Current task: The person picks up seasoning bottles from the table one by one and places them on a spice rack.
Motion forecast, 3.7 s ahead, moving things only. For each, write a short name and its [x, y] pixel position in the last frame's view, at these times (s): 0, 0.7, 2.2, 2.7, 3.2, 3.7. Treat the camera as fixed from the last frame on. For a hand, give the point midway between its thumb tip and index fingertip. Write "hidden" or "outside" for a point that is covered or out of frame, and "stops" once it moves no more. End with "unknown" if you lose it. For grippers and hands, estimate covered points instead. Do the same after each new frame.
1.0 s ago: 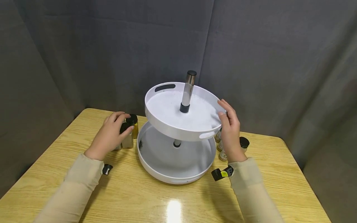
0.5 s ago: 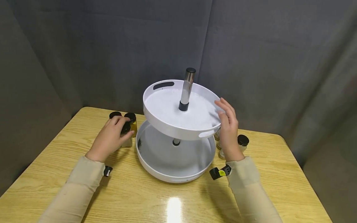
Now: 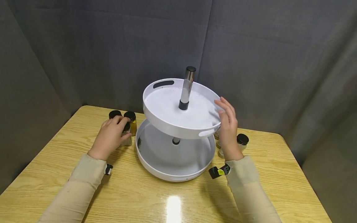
black-lidded jar of beige seasoning: [127, 135] [130, 136] [129, 141] stops
left hand: [134, 127] [137, 129] [135, 133] [134, 136] [134, 139] [133, 135]

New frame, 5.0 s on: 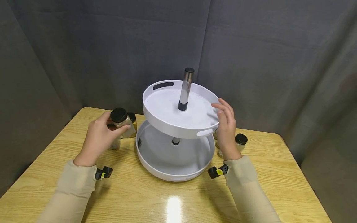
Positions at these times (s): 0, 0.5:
black-lidded jar of beige seasoning: [123, 123] [121, 107]
left hand: [129, 122] [126, 106]

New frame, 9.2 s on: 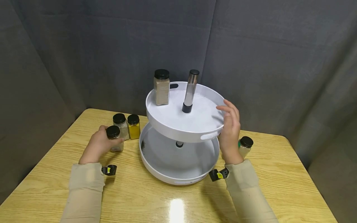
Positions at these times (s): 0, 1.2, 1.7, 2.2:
black-lidded labeled jar of gray-brown seasoning: [115, 139] [115, 139] [113, 135] [113, 129]

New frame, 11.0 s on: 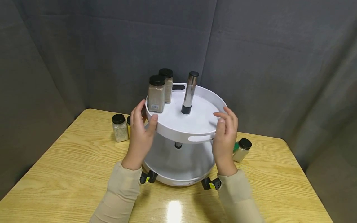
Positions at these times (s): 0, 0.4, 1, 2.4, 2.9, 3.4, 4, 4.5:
left hand: [153, 106] [152, 106] [155, 110] [153, 107] [153, 107] [141, 108] [121, 111] [122, 117]
right hand: [216, 117] [211, 120] [197, 126] [220, 115] [217, 116] stops

